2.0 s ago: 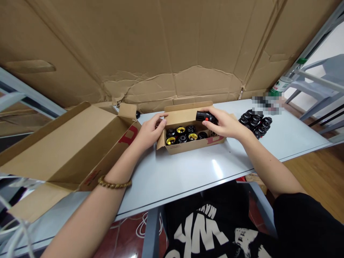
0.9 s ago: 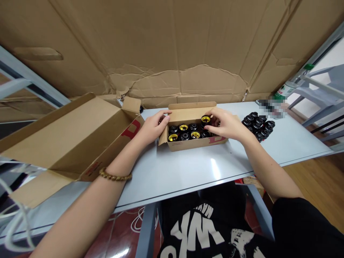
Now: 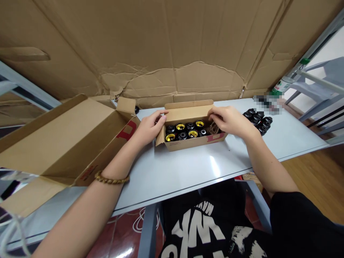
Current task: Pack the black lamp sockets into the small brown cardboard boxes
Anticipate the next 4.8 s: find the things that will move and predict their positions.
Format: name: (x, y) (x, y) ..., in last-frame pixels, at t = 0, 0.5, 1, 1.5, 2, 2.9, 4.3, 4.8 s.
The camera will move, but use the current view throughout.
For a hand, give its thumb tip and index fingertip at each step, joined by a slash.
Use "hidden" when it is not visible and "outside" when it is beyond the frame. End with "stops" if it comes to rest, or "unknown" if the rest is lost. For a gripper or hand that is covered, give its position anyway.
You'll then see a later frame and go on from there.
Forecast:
black lamp socket: hidden hidden (241, 119) (242, 92) (220, 105) (215, 108) (214, 114) (216, 112)
right hand: (210, 118)/(206, 119) (225, 108)/(217, 110) (233, 129)/(233, 123) (243, 85)/(235, 87) (216, 111)/(208, 100) (212, 114)/(206, 103) (211, 117)/(203, 110) (214, 118)/(211, 108)

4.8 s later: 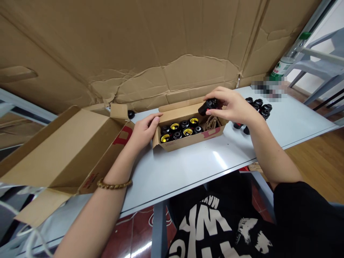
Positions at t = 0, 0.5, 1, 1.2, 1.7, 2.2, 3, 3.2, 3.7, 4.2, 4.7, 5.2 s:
small brown cardboard box: (187, 129) (187, 129) (187, 129) (187, 129) (187, 129) (187, 129) (188, 129) (189, 129) (189, 128) (189, 132) (188, 128) (177, 106)
black lamp socket: (209, 107) (207, 114) (205, 117) (203, 117) (205, 117) (204, 118) (203, 119) (203, 119) (203, 119) hidden hidden hidden
left hand: (158, 118)/(163, 115) (158, 118)/(163, 116) (158, 118)/(163, 116) (158, 118)/(163, 116) (159, 118)/(163, 116) (159, 117)/(164, 116) (156, 118)/(154, 110) (166, 123)/(156, 119) (168, 124)/(166, 119) (172, 135)/(177, 127) (178, 137)/(178, 133) (126, 146)/(116, 134)
right hand: (207, 113)/(203, 102) (207, 118)/(202, 111) (205, 120)/(200, 117) (206, 120)/(201, 118) (207, 119)/(204, 117) (205, 120)/(202, 120) (214, 108)/(210, 103) (212, 112)/(208, 96) (209, 101)/(212, 94) (209, 128)/(212, 124) (196, 131)/(188, 129) (185, 108)/(173, 102)

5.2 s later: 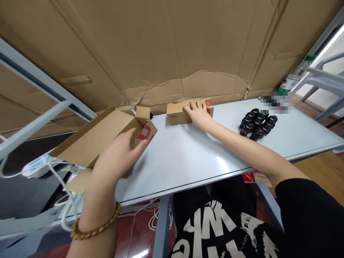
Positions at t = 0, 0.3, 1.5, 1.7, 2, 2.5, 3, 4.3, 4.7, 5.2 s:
small brown cardboard box: (189, 112) (189, 108) (190, 102) stops
small brown cardboard box: (113, 145) (132, 145) (207, 132) (204, 133) (200, 133) (199, 131) (200, 130) (204, 129) stops
black lamp socket: hidden hidden hidden hidden hidden hidden (239, 95) (198, 123) (199, 126) (199, 118)
left hand: (146, 142)/(138, 132) (149, 152)/(150, 150) (195, 126)/(196, 124) (188, 130)/(189, 127) (183, 129)/(187, 126) (176, 132)/(178, 115) (179, 131)/(171, 110) (180, 126)/(181, 117) stops
right hand: (196, 114)/(186, 108) (197, 109)/(186, 104) (238, 125)/(238, 122) unknown

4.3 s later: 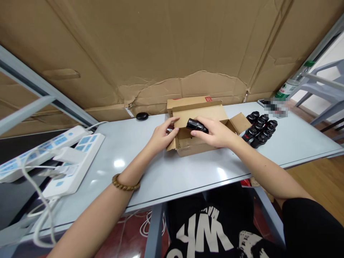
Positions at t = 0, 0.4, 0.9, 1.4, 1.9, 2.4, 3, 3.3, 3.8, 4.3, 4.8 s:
black lamp socket: (197, 126) (198, 129) (199, 121) (198, 122) (198, 124) (197, 125) (196, 129) (196, 128) (196, 130) (195, 130) (191, 135)
right hand: (191, 132)/(195, 130) (192, 135)/(196, 132) (191, 128)/(197, 126) (191, 129)/(195, 123) (193, 132)/(195, 127) (191, 132)/(194, 130) (191, 136)/(195, 132) (190, 135)/(193, 132) (192, 138)/(193, 133) (191, 138)/(191, 132) (193, 141)/(190, 136)

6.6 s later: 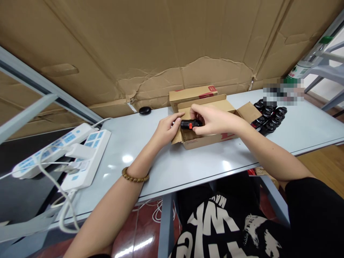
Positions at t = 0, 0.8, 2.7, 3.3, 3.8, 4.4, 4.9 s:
black lamp socket: (191, 125) (185, 129) stops
black lamp socket: hidden hidden (221, 89) (208, 104) (210, 107) (207, 112) (205, 112)
right hand: (197, 129)/(194, 121) (188, 132)/(179, 121) (220, 100)/(217, 90) (205, 93)/(200, 99) (200, 116)/(199, 103) (200, 121)/(193, 108) (200, 119)/(192, 103)

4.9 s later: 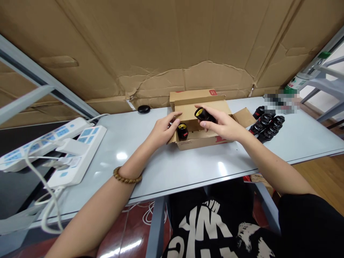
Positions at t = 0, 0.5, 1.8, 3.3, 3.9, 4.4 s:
black lamp socket: (205, 116) (208, 115) (204, 120) (196, 131) (193, 130) (192, 129)
right hand: (199, 123)/(192, 106) (200, 124)/(194, 104) (198, 129)/(192, 109) (201, 131)/(195, 131) (196, 130)/(197, 129) (261, 93)/(260, 93)

